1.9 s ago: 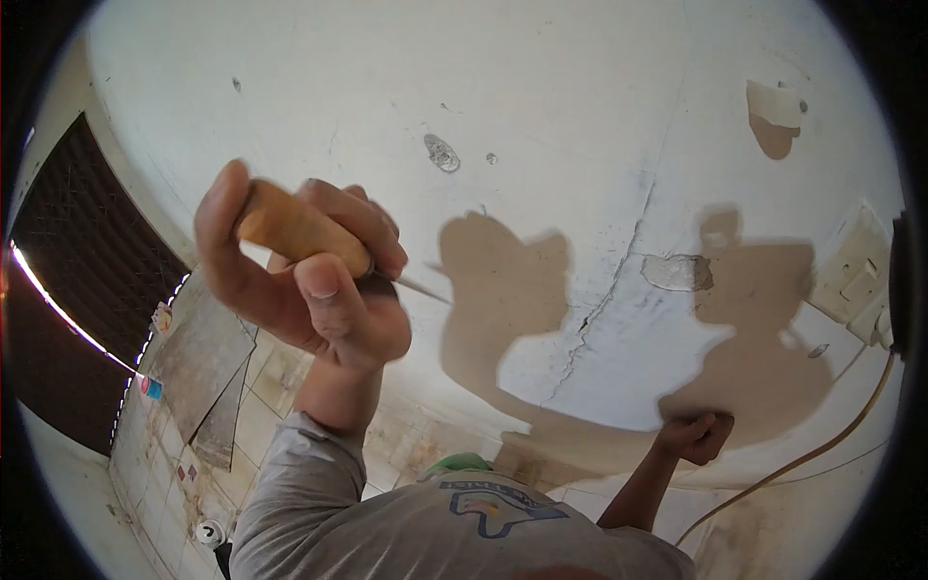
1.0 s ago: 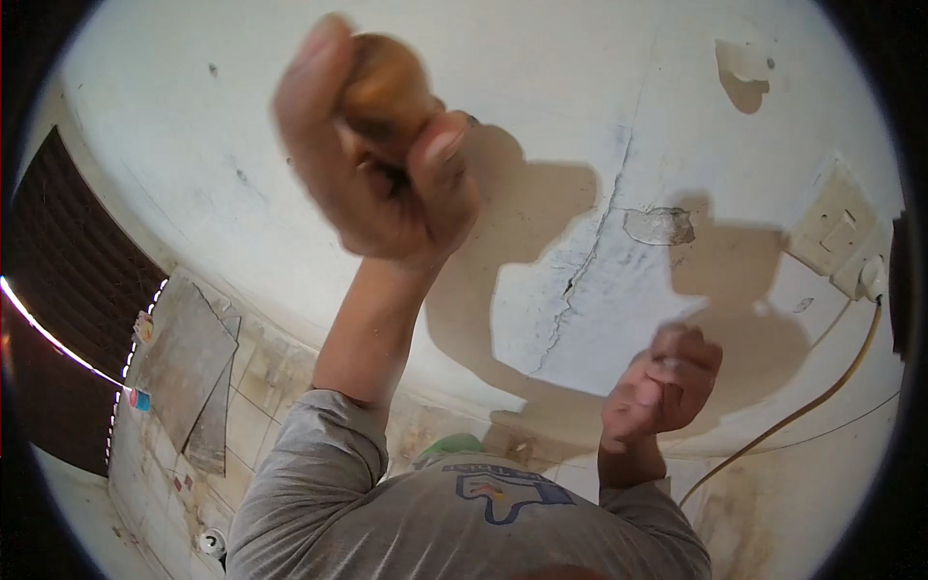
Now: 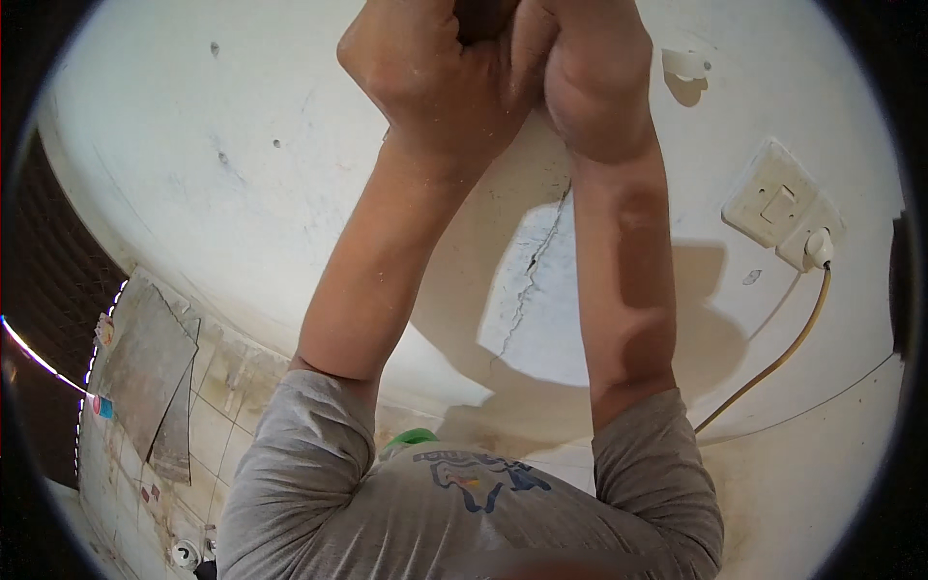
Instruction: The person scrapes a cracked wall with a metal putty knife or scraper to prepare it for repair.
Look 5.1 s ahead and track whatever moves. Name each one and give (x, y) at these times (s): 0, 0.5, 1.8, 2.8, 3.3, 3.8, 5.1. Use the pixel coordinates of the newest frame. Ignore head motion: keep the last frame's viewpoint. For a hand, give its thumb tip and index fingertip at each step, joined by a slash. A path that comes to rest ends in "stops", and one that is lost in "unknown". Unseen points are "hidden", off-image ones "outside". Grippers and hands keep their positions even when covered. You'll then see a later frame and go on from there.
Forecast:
metal putty knife with wooden handle: (486, 17) (403, 142) (511, 278) (345, 269) (398, 344) (434, 336) (504, 240)
left hand: outside (579, 268)/(557, 200) (547, 403)/(543, 382) (390, 318)/(387, 310) (396, 393)/(405, 365) (408, 393)/(431, 367) (380, 370)/(385, 363)
right hand: outside (337, 259)/(341, 188) (569, 413)/(576, 366) (392, 330)/(398, 289) (418, 403)/(421, 387) (430, 379)/(438, 363) (481, 271)/(519, 228)

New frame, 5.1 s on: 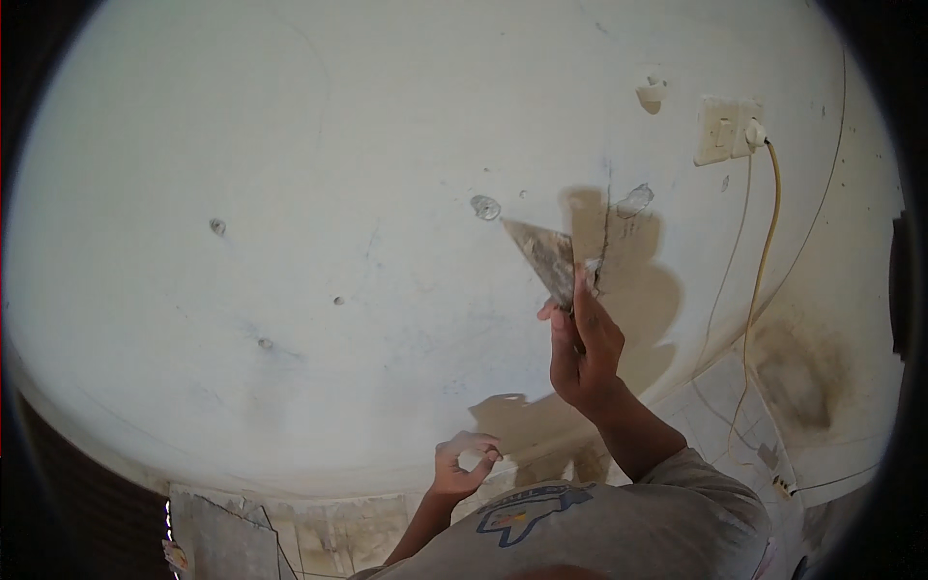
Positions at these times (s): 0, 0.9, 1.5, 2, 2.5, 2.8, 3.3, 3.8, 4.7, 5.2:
metal putty knife with wooden handle: (560, 284) (557, 278) (574, 266) (554, 271) (549, 299) (545, 272) (548, 215) (551, 195) (566, 247) (552, 254)
left hand: (493, 451)/(494, 442) (497, 478)/(500, 466) (467, 473)/(485, 465) (451, 479)/(477, 472) (422, 475)/(444, 472) (423, 479)/(442, 479) (415, 481)/(436, 484) (418, 471)/(439, 479) (404, 456)/(431, 471) (404, 462)/(432, 475)
right hand: (553, 317)/(571, 268) (567, 316)/(569, 261) (584, 291)/(590, 239) (568, 290)/(561, 247) (542, 320)/(569, 270) (554, 304)/(565, 281) (569, 249)/(592, 247) (552, 235)/(558, 207) (547, 224)/(547, 208) (518, 224)/(539, 244)

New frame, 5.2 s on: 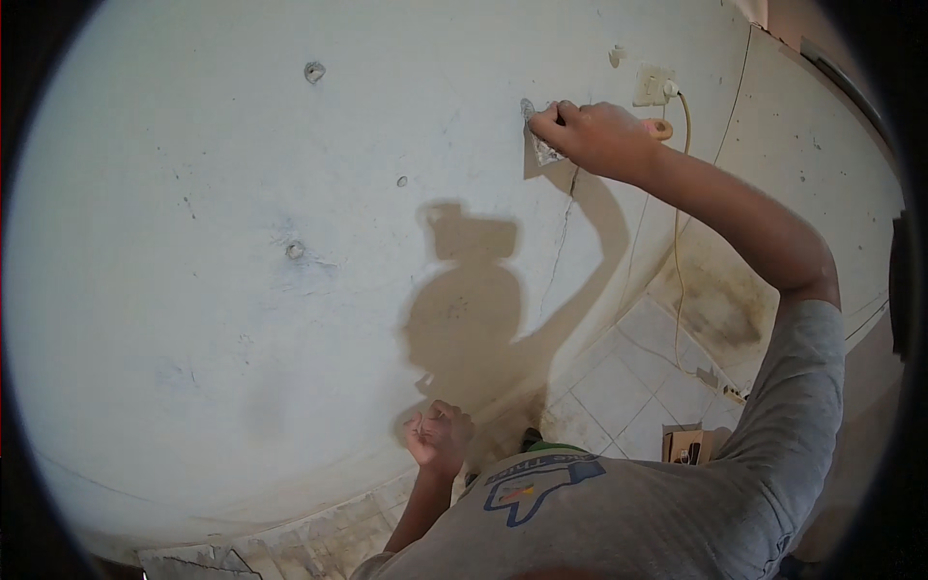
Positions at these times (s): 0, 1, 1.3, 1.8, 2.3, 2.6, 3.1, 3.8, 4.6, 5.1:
metal putty knife with wooden handle: (568, 145) (490, 392) (502, 343) (552, 348) (557, 320) (587, 195) (541, 239) (460, 249) (498, 230) (529, 248)
left hand: (413, 413)/(447, 417) (509, 401)/(506, 391) (509, 380)/(506, 367) (523, 341)/(521, 329) (501, 349)/(500, 346) (421, 402)/(442, 401) (373, 450)/(419, 440) (350, 454)/(393, 456) (417, 393)/(437, 395) (603, 260)/(560, 227)
right hand: (545, 125)/(555, 141) (501, 399)/(483, 383) (524, 361)/(514, 342) (568, 337)/(566, 327) (632, 294)/(618, 279) (687, 229)/(650, 223) (670, 271)/(624, 272) (577, 345)/(555, 307) (558, 260)/(575, 256) (600, 256)/(601, 252)

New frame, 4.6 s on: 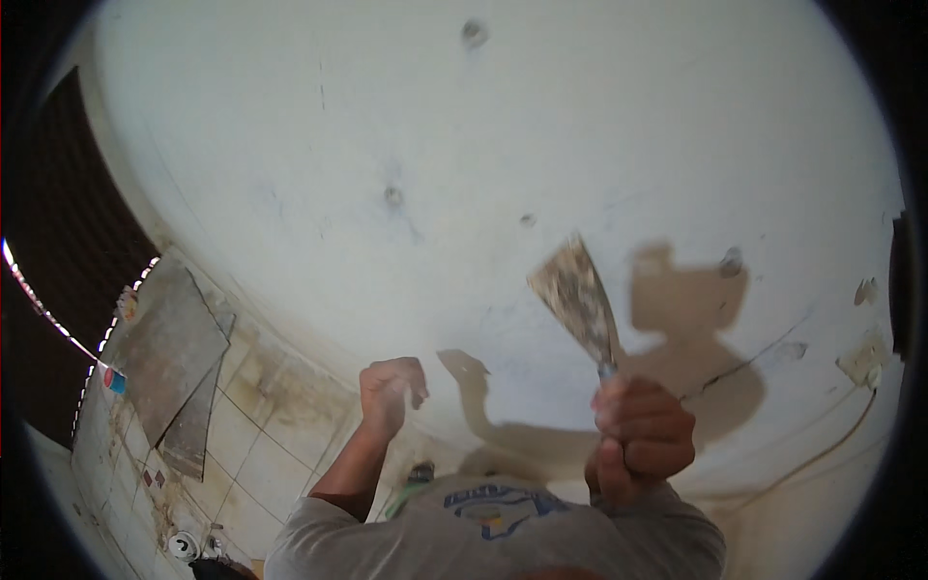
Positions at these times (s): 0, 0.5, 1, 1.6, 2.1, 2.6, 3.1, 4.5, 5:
metal putty knife with wooden handle: (600, 351) (614, 394) (636, 413) (658, 359) (670, 342) (670, 345) (732, 447) (618, 310) (619, 379)
left hand: (401, 385)/(421, 402) (656, 475)/(665, 406) (649, 567)/(645, 492) (652, 551)/(652, 474) (710, 446)/(683, 398) (707, 406)/(670, 403) (739, 483)/(704, 465) (627, 370)/(663, 307) (671, 394)/(667, 379)
right hand: (605, 440)/(628, 452) (657, 471)/(665, 466) (700, 446)/(690, 447) (698, 449)/(688, 455) (701, 456)/(690, 454) (699, 466)/(696, 451) (753, 526)/(762, 486) (633, 416)/(639, 415) (679, 498)/(694, 497)

